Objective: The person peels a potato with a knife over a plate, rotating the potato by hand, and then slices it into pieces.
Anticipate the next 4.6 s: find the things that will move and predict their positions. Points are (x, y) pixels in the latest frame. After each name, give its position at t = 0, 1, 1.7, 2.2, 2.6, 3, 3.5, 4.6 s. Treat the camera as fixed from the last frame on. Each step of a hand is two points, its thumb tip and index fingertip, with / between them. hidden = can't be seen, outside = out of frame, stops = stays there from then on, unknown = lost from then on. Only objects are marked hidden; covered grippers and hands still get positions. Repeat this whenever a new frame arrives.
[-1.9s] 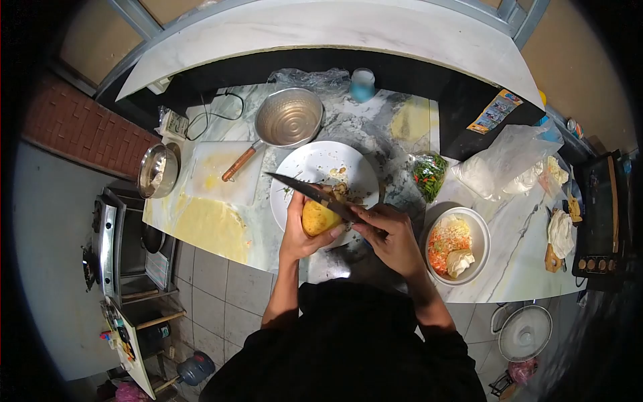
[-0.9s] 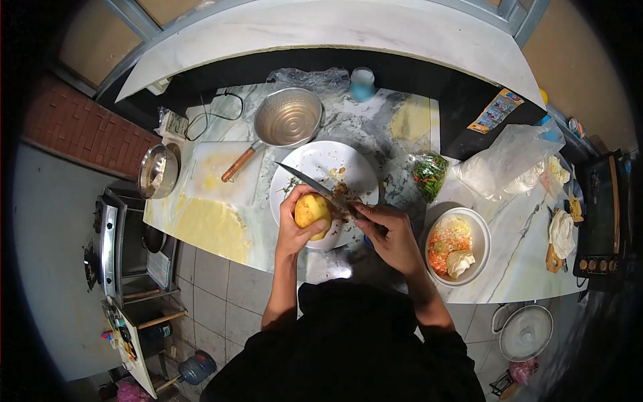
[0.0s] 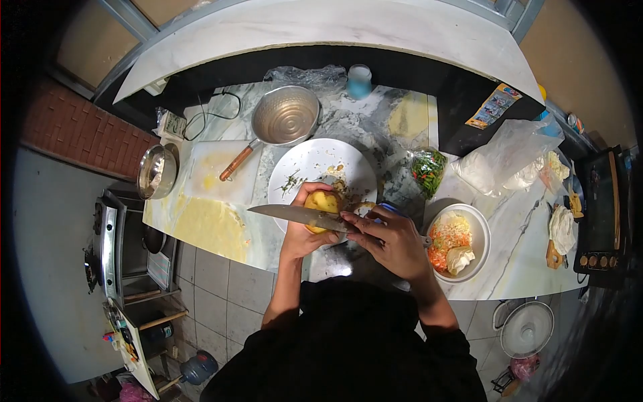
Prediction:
yellow potato: (321, 206) (321, 211) (322, 232) (323, 213) (321, 214) (321, 214) (322, 238) (316, 197)
left hand: (344, 239)/(328, 188) (342, 240)/(331, 196) (342, 232)/(330, 203) (342, 247)/(330, 198) (340, 245)/(327, 200) (341, 243)/(326, 203) (343, 239)/(328, 207) (285, 189)/(316, 176)

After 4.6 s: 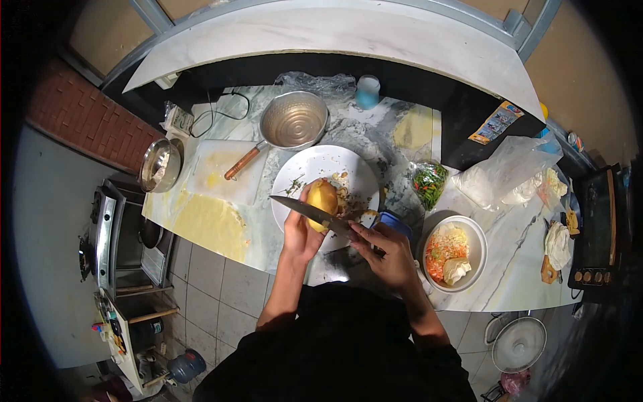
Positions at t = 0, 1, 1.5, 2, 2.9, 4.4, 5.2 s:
yellow potato: (321, 201) (327, 202) (328, 202) (330, 206) stops
large kitchen knife: (323, 217) (310, 222) (314, 224) (319, 228) (317, 222) (315, 223) (317, 230)
left hand: (292, 190)/(322, 181) (321, 250)/(324, 176) (328, 244)/(323, 177) (343, 233)/(329, 180) (333, 244)/(330, 182) (346, 233)/(328, 181) (351, 246)/(332, 178)

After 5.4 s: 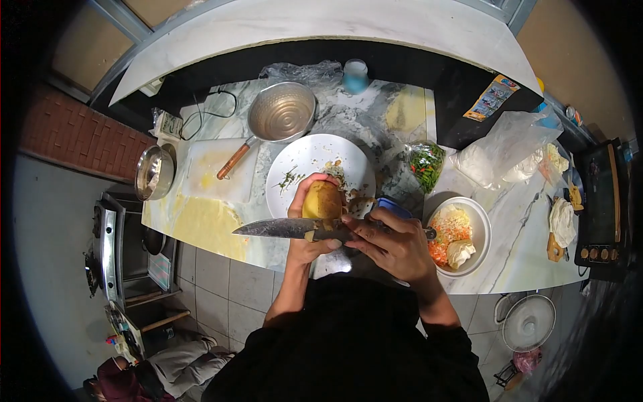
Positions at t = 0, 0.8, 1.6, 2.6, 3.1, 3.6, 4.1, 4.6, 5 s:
yellow potato: (323, 203) (322, 205) (326, 206) (328, 206) (327, 207) (325, 210) (322, 214) stops
large kitchen knife: (307, 229) (306, 223) (310, 222) (311, 219) (310, 214) (307, 213) stops
left hand: (342, 244)/(326, 174) (343, 242)/(322, 177) (345, 241)/(329, 185) (350, 236)/(330, 187) (349, 229)/(327, 188) (346, 231)/(326, 194) (344, 234)/(325, 199) (343, 235)/(325, 204) (343, 233)/(324, 205)

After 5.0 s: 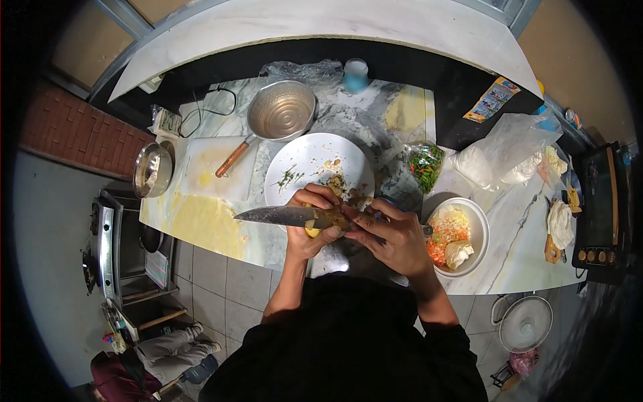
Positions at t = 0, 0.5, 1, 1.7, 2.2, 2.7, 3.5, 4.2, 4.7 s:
yellow potato: (320, 217) (318, 221) (321, 211) (328, 197) (328, 196) (330, 196) (332, 187) (316, 197) (270, 198)
large kitchen knife: (306, 217) (306, 215) (318, 188) (312, 218) (312, 214) (315, 208) (310, 208) (298, 212) (252, 208)
left hand: (343, 232)/(324, 204) (342, 231)/(323, 203) (335, 223)/(323, 179) (351, 242)/(331, 170) (348, 232)/(330, 173) (350, 231)/(331, 174) (359, 235)/(338, 162) (344, 259)/(330, 171) (269, 259)/(293, 176)
right hand: (348, 237)/(347, 213) (347, 236)/(343, 210) (352, 215)/(350, 195) (350, 238)/(346, 211) (348, 236)/(346, 208) (349, 230)/(349, 202) (355, 231)/(352, 203) (354, 243)/(346, 214) (289, 253)/(289, 223)

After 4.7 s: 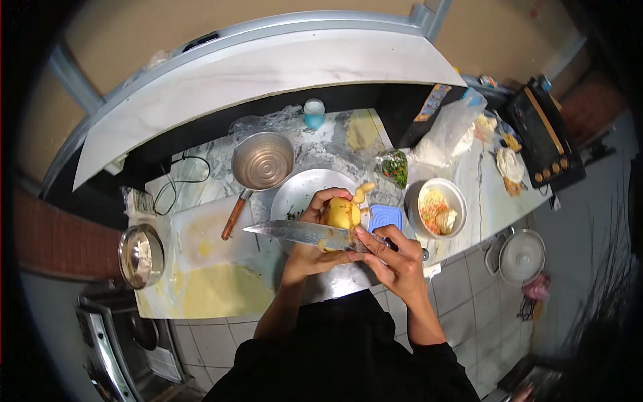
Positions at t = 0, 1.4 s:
yellow potato: (341, 216) (291, 211)
large kitchen knife: (318, 235) (279, 219)
left hand: (363, 259)/(348, 196) (306, 244)/(303, 204)
right hand: (360, 257)/(360, 230) (308, 245)/(308, 219)

